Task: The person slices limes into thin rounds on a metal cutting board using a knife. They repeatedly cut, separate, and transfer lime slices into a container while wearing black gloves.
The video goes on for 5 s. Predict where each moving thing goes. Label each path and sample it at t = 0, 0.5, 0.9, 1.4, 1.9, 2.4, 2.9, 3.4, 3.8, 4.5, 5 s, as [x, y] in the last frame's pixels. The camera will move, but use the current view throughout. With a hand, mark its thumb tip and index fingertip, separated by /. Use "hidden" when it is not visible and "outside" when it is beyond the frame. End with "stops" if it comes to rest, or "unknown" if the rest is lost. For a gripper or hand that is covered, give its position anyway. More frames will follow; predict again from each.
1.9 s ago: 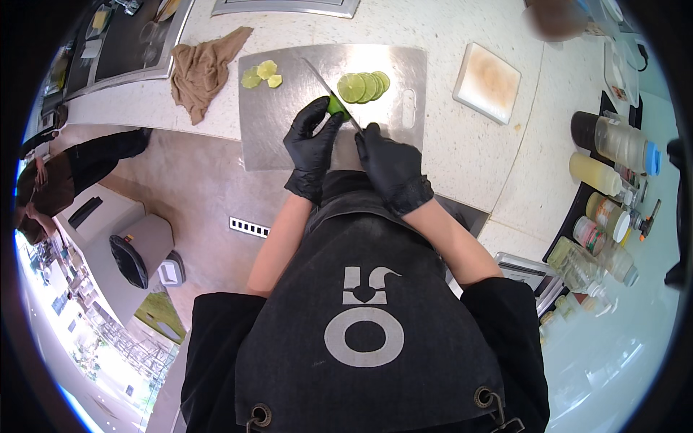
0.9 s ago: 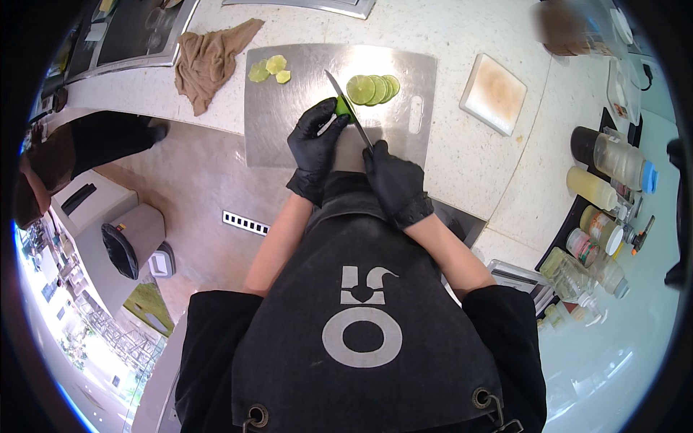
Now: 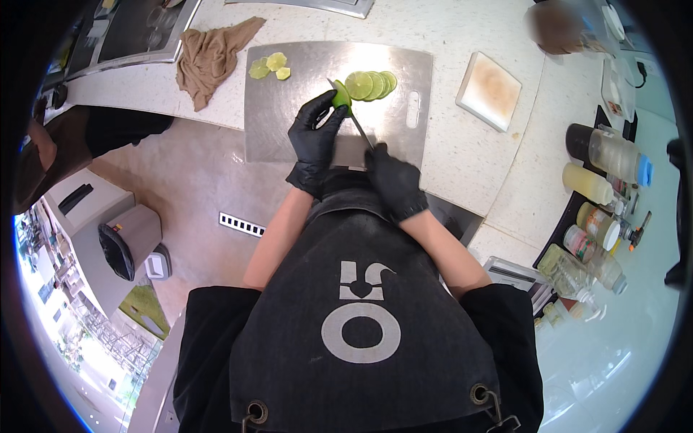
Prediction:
kitchen knife: [360, 128] [374, 117] [371, 123] [369, 122] [343, 114] [343, 116] [342, 114] [340, 112] [332, 97] [335, 106] [341, 106]
green lime piece: [340, 99] [340, 109] [339, 118] [337, 113] [326, 99] stops
large round lime slice: [343, 90] [360, 79] stops
left hand: [342, 110]/[331, 94] [344, 116]/[339, 99] [342, 129]/[329, 120] [345, 121]/[345, 91] [325, 103]/[314, 87] [322, 101]/[311, 88] [323, 100]/[311, 87] [325, 99]/[315, 88] [326, 98]/[316, 87] [322, 100]/[314, 88] [320, 102]/[314, 88]
right hand: [367, 156]/[379, 156] [379, 146]/[392, 147] [380, 151]/[393, 154] [379, 150]/[390, 151] [352, 141]/[364, 144] [354, 143]/[368, 148] [357, 142]/[368, 148] [356, 142]/[365, 143] [349, 129]/[359, 130] [345, 132]/[356, 134] [354, 137]/[368, 141]

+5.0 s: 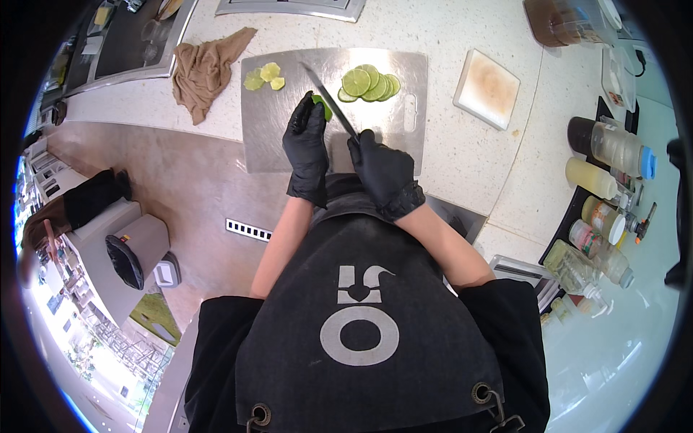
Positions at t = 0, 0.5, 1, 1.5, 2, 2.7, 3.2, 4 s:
kitchen knife: [338, 113] [337, 121] [331, 111] [329, 107] [331, 112] [345, 127] [352, 139] [342, 122]
small round lime slice: hidden hidden hidden hidden hidden [332, 100] [334, 99] [338, 69]
right hand: [353, 143]/[367, 146] [352, 149]/[361, 151] [347, 142]/[355, 141] [344, 137]/[353, 139] [342, 141]/[353, 143] [358, 154]/[368, 153] [368, 169]/[378, 171] [353, 151]/[366, 153]

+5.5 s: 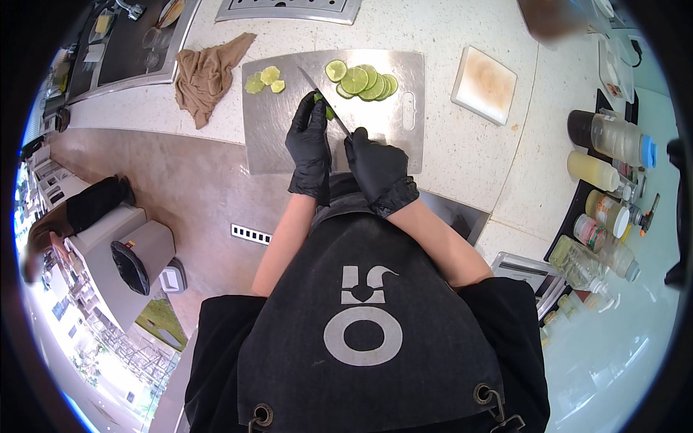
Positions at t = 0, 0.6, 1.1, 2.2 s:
kitchen knife: [336, 115] [329, 101] [333, 101] [342, 112]
right hand: [349, 142]/[361, 145] [342, 126]/[354, 129] [345, 126]/[358, 128] [354, 138]/[368, 141]

